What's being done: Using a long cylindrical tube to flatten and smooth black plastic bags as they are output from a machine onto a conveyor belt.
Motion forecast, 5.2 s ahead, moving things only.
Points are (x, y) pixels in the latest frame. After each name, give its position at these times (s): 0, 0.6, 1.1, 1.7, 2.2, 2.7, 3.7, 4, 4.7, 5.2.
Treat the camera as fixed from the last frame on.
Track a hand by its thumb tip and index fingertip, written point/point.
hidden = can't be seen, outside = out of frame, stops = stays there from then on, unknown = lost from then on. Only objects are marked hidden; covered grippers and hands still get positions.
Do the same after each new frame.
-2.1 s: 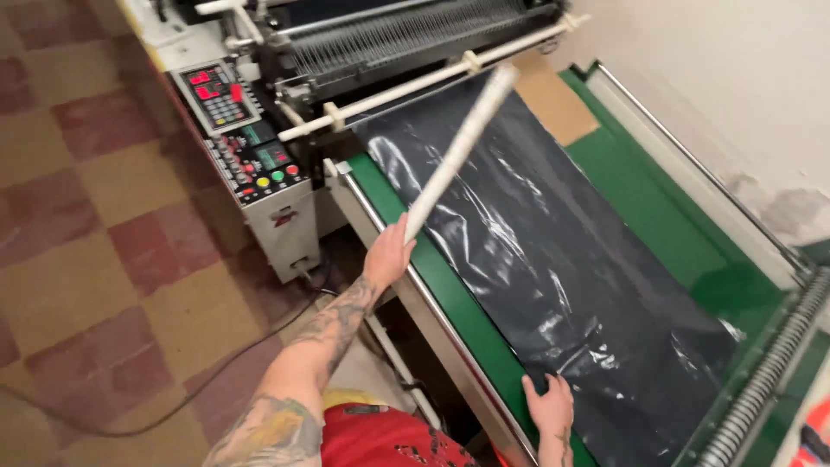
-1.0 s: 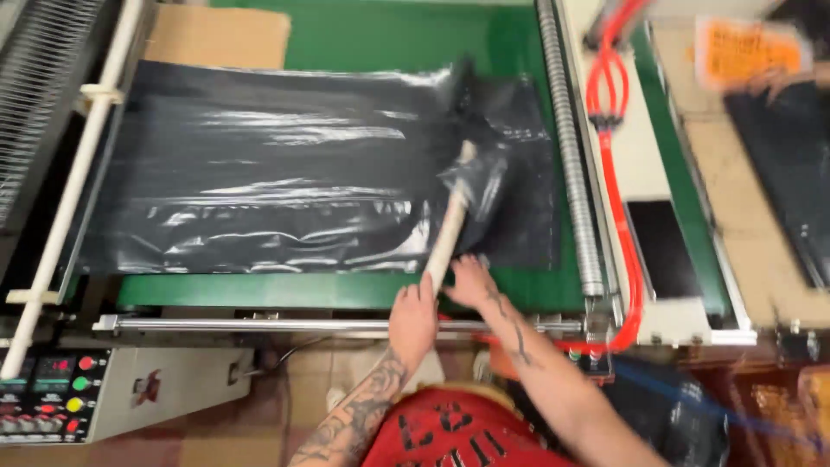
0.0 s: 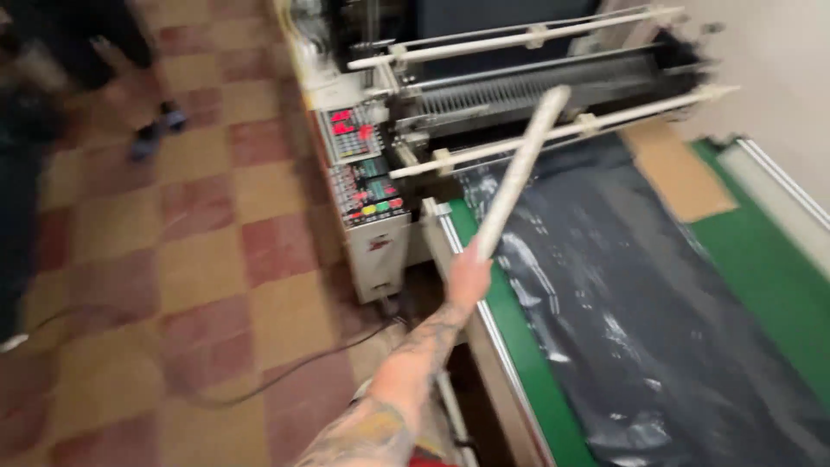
long white tube: (516, 179) outside (629, 294) (541, 183) (513, 205) (534, 209) (588, 219) (533, 235) outside (611, 264)
black plastic bag: hidden (604, 307) (641, 336) (641, 336) hidden hidden hidden hidden hidden hidden
black plastic bag: hidden hidden hidden hidden hidden hidden hidden (538, 155) (609, 255) (621, 276)
left hand: (487, 266)/(475, 244) outside (519, 322)/(531, 298) (484, 261)/(477, 240) (486, 246)/(489, 221) unknown

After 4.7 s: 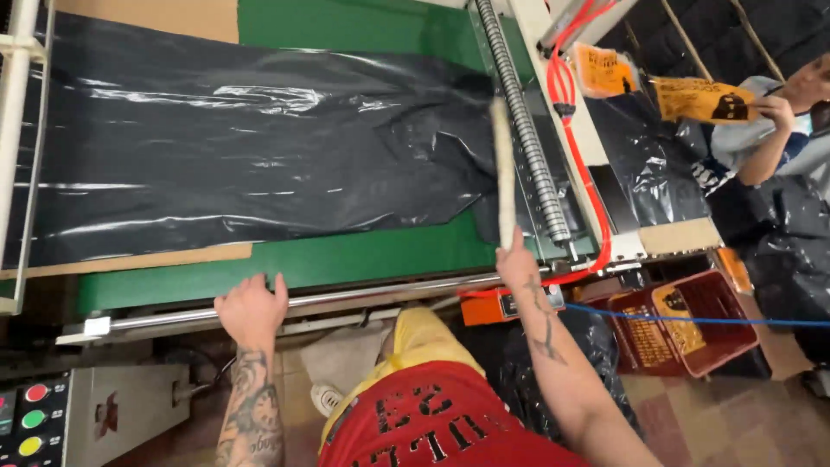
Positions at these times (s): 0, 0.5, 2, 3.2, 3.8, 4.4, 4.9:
long white tube: (504, 182) (286, 155) (195, 220) (173, 216) (296, 191) (466, 187) (178, 248)
black plastic bag: (266, 143) (301, 151) hidden hidden hidden hidden hidden
black plastic bag: hidden hidden (198, 144) (335, 166) hidden hidden hidden
black plastic bag: hidden hidden hidden hidden (293, 136) (371, 153) (373, 155)
left hand: (281, 277)/(264, 284) (361, 275)/(325, 248) (261, 287)/(226, 280) (250, 289)/(209, 291) (323, 269)/(298, 253) (445, 265)/(433, 247) (241, 283)/(203, 284)
right hand: (497, 253)/(513, 231) (363, 299)/(361, 266) (488, 294)/(475, 278) (567, 189)/(574, 167) (466, 243)/(454, 230) (480, 243)/(471, 241) (478, 238)/(463, 227)

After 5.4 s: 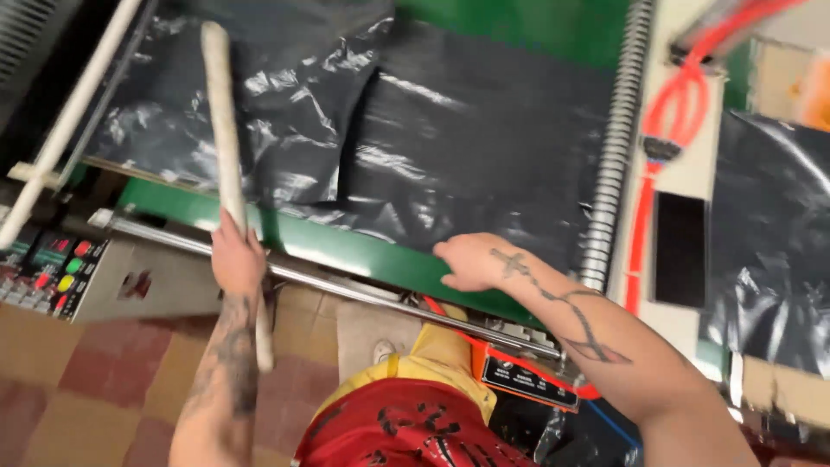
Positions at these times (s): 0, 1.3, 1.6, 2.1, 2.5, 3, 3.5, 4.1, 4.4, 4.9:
long white tube: (227, 156) (171, 154) (181, 154) (497, 207) (415, 190) (168, 142) (345, 192) (461, 192) (231, 141) (172, 154)
black plastic bag: hidden hidden (194, 86) (336, 124) (333, 127) (333, 127) (333, 127) hidden hidden hidden
black plastic bag: hidden hidden hidden hidden hidden hidden (253, 87) (347, 113) (353, 133) (353, 133)
left hand: (255, 236)/(226, 212) (231, 227)/(193, 218) (236, 231)/(200, 217) (444, 293)/(445, 276) (359, 269)/(356, 241) (238, 231)/(199, 222) (347, 265)/(328, 237) (402, 285)/(397, 254) (263, 244)/(234, 225) (236, 229)/(197, 219)
right hand: (444, 281)/(443, 258) (434, 269)/(433, 227) (439, 269)/(440, 220) (456, 278)/(463, 277) (455, 277)/(459, 273) (427, 232)/(434, 189) (441, 275)/(440, 255) (449, 275)/(448, 265) (448, 274)/(446, 257) (444, 276)/(441, 256)

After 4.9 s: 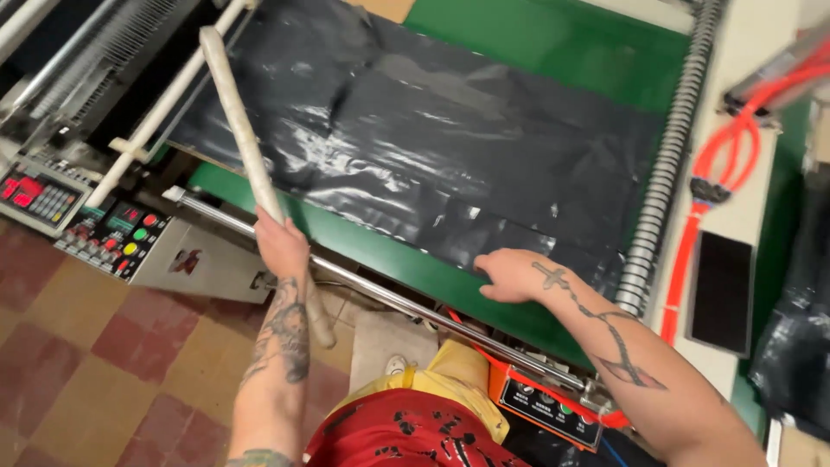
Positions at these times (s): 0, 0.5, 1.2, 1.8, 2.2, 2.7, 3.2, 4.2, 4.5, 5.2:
long white tube: (249, 149) (510, 251) (277, 142) (275, 161) (516, 224) (317, 182) (238, 202) (508, 211) (303, 165) (303, 155)
black plastic bag: (279, 91) (401, 128) (401, 155) (401, 155) hidden hidden hidden hidden hidden hidden
black plastic bag: hidden hidden hidden (294, 121) (410, 157) (458, 177) (458, 177) hidden hidden hidden
black plastic bag: hidden hidden hidden hidden hidden hidden hidden (380, 159) (437, 161) (437, 161)
left hand: (291, 224)/(259, 210) (475, 319)/(471, 288) (301, 232)/(277, 212) (302, 233)/(275, 214) (466, 312)/(462, 277) (319, 240)/(303, 218) (260, 215)/(228, 206) (436, 293)/(438, 261) (306, 230)/(287, 208) (319, 230)/(294, 209)
right hand: (482, 290)/(481, 272) (479, 288)/(476, 276) (483, 292)/(482, 277) (473, 292)/(474, 274) (475, 289)/(474, 273) (471, 284)/(475, 267) (474, 288)/(475, 267) (476, 274)/(479, 260) (476, 274)/(478, 256) (444, 276)/(449, 238)

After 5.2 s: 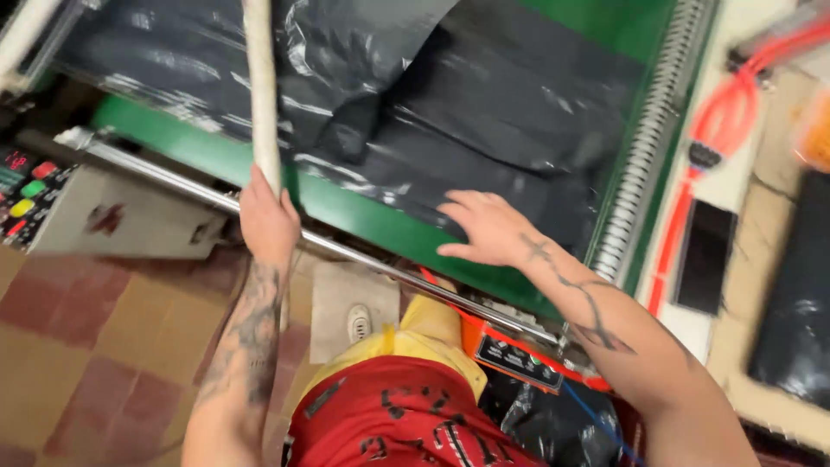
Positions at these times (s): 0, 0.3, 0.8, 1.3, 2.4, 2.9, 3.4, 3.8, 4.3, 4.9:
long white tube: (263, 104) (490, 195) (452, 143) (169, 97) (214, 165) (195, 136) (176, 108) (161, 86) (504, 177) (205, 163)
black plastic bag: (266, 65) (370, 94) (365, 75) (362, 60) hidden hidden hidden hidden hidden hidden
black plastic bag: hidden hidden hidden hidden hidden hidden hidden (172, 20) (395, 125) (440, 135)
left hand: (287, 195)/(257, 171) (450, 275)/(447, 243) (386, 248)/(380, 217) (235, 181)/(191, 165) (237, 162)/(209, 146) unknown
right hand: (439, 254)/(441, 210) (501, 224)/(516, 189) (516, 246)/(534, 215) (463, 249)/(474, 224) (437, 258)/(448, 241) (438, 244)/(452, 239) (448, 253)/(450, 249) (448, 256)/(451, 229) (463, 271)/(475, 260) (453, 262)/(453, 234)

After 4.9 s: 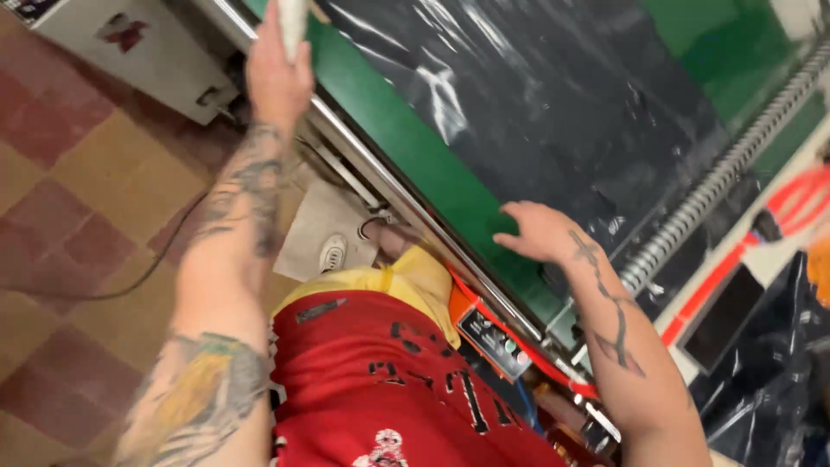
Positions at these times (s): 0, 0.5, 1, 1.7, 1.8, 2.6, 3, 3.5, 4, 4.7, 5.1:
long white tube: (293, 19) (303, 10) outside (440, 122) (495, 185) (335, 25) outside (511, 189) (499, 72) outside (469, 131)
black plastic bag: hidden hidden hidden outside outside (517, 49) (517, 49) (517, 49) hidden hidden hidden
black plastic bag: hidden hidden hidden hidden hidden hidden hidden outside (779, 49) stops
left hand: (307, 47)/(276, 3) (311, 49)/(281, 12) (311, 49)/(283, 10) (417, 160)/(422, 132) (456, 208)/(466, 189) (372, 96)/(376, 88) (289, 32)/(261, 0) (469, 224)/(482, 197) (387, 148)/(391, 115) (313, 45)/(277, 10) (442, 179)/(440, 146)
right hand: (498, 236)/(505, 208) (503, 236)/(511, 211) (507, 238)/(514, 214) (491, 225)/(491, 207) (492, 233)/(490, 220) (530, 214)/(531, 221) (512, 227)/(526, 208) (506, 228)/(508, 219) (533, 219)/(533, 204) (517, 228)/(517, 205) (509, 223)/(512, 204)

